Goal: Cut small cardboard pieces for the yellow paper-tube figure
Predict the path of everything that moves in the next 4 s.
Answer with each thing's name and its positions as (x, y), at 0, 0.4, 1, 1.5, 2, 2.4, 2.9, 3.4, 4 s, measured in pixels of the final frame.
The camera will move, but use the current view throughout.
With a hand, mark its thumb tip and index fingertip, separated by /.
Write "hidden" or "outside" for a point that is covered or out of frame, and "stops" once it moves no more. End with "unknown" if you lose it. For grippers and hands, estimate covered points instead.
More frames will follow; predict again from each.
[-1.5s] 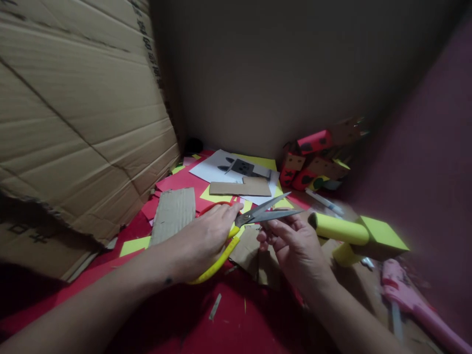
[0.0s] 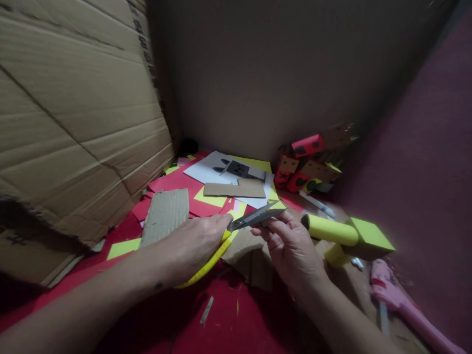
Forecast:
scissors with yellow and red handles: (232, 226) (230, 229) (229, 228) (228, 227) (226, 231) (230, 207) (229, 210) stops
small pointed cardboard piece: (268, 216) (267, 216) (265, 217) (264, 220) (264, 220) (258, 224) (247, 238) stops
left hand: (227, 240)/(232, 237) (217, 241)/(222, 243) unknown
right hand: (266, 216)/(268, 211) (264, 217)/(266, 212) (262, 220)/(264, 218) (259, 224)/(258, 219) (256, 227)/(255, 221) (257, 228)/(255, 219) (245, 246)/(242, 226) (248, 237)/(247, 240) (241, 247)/(244, 246)

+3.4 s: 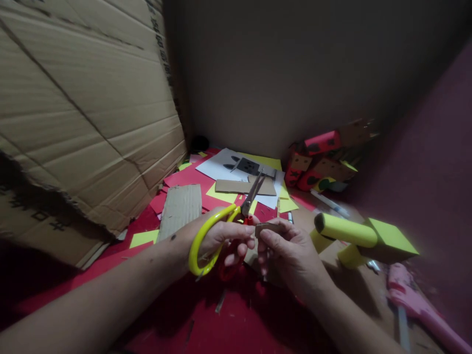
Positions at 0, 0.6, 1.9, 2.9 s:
left hand: (254, 228)/(251, 247) (259, 235)/(250, 242) (256, 227)/(255, 213) (257, 229)/(254, 239)
right hand: (262, 232)/(261, 235) (256, 241)/(257, 241) (257, 247)/(258, 234) (267, 233)/(255, 220)

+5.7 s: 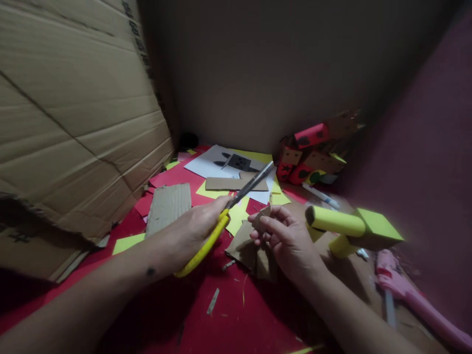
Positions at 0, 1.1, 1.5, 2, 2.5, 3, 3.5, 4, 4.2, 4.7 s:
scissors with yellow and red handles: (231, 204) (226, 198) (227, 197) (248, 221) (251, 227) (245, 218) (252, 226) stops
small pointed cardboard piece: (261, 216) (239, 232) (241, 232) (256, 253) (254, 251) (256, 249) (257, 254) stops
small rectangular cardboard piece: (266, 265) (264, 255) (266, 251) (257, 267) (255, 267) (259, 266) (258, 271) stops
left hand: (231, 225)/(240, 213) (240, 224)/(239, 207) (239, 223)/(241, 205) (257, 259)/(263, 233) (250, 256)/(259, 237) (265, 248)/(253, 226) (266, 270)/(259, 238) (270, 268)/(258, 240) (267, 265)/(257, 241) (260, 262)/(261, 242)
right hand: (261, 216)/(266, 216) (260, 260)/(261, 253) (272, 246)/(270, 233) (259, 256)/(257, 255) (255, 268)/(249, 257) (258, 266)/(258, 252) (257, 266)/(248, 241) (256, 268)/(246, 242) (258, 267)/(249, 240) (260, 273)/(249, 238)

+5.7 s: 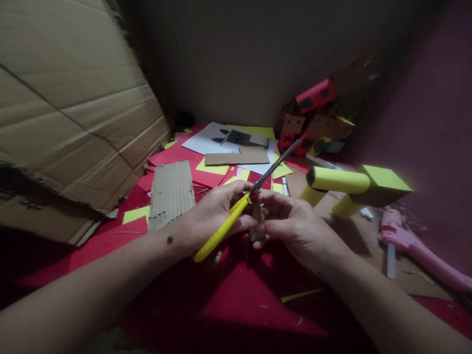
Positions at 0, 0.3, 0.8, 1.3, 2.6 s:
scissors with yellow and red handles: (250, 193) (243, 181) (242, 194) (246, 200) (234, 206)
small pointed cardboard piece: (256, 211) (260, 207) (294, 177) (290, 175) (263, 171)
small rectangular cardboard piece: (257, 226) (259, 219) (290, 184) (285, 183) (260, 180)
left hand: (261, 222)/(263, 202) (257, 205)/(254, 189) (244, 203)/(261, 192) (248, 223)/(264, 193) (219, 221)/(227, 219)
right hand: (259, 232)/(252, 200) (262, 220)/(264, 206) (296, 181)/(303, 167) (289, 181)/(296, 170) (264, 178)/(270, 168)

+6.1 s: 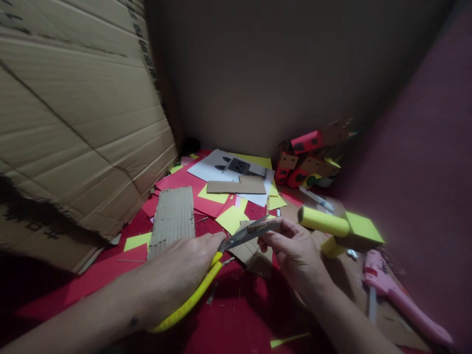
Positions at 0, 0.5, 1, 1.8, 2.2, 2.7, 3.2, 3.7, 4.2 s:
scissors with yellow and red handles: (226, 245) (224, 247) (220, 248) (231, 216) (230, 212) (234, 217) (242, 216) stops
small pointed cardboard piece: (267, 227) (265, 228) (261, 229) (249, 242) (247, 245) (245, 256) (249, 254) (251, 245) (251, 244)
small rectangular cardboard piece: (264, 230) (262, 231) (259, 232) (252, 249) (249, 252) (247, 265) (249, 262) (250, 258) (249, 258)
left hand: (215, 261)/(220, 263) (202, 260)/(212, 264) (198, 253)/(208, 259) (250, 233)/(250, 241) (245, 243)/(246, 238) (243, 251)/(246, 232) (246, 247)/(249, 234) (247, 247)/(253, 226) (249, 250)/(254, 228)
right hand: (263, 235)/(266, 228) (261, 237)/(266, 229) (259, 236)/(267, 231) (256, 254)/(249, 251) (258, 258)/(240, 261) (247, 243)/(241, 263) (242, 251)/(238, 262) (246, 250)/(236, 259) (245, 253)/(237, 258)

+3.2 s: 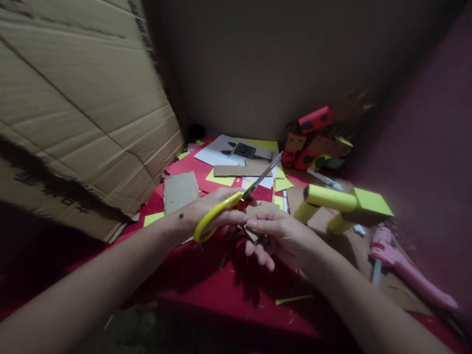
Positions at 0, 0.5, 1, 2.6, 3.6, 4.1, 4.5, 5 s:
scissors with yellow and red handles: (246, 193) (249, 196) (249, 195) hidden (246, 222) (251, 226) (250, 223) (246, 220)
small pointed cardboard piece: (254, 226) (256, 220) (256, 219) (262, 211) (282, 197) (282, 200) (280, 204) (279, 203)
small rectangular cardboard piece: (254, 233) (255, 230) (254, 231) (263, 216) (280, 202) (279, 207) stops
right hand: (247, 222)/(243, 232) (251, 222)/(242, 230) (250, 227)/(243, 230) (261, 206)/(258, 213) (280, 198)/(282, 201) (278, 197)/(282, 197) (279, 198)/(280, 197) (279, 199)/(278, 199)

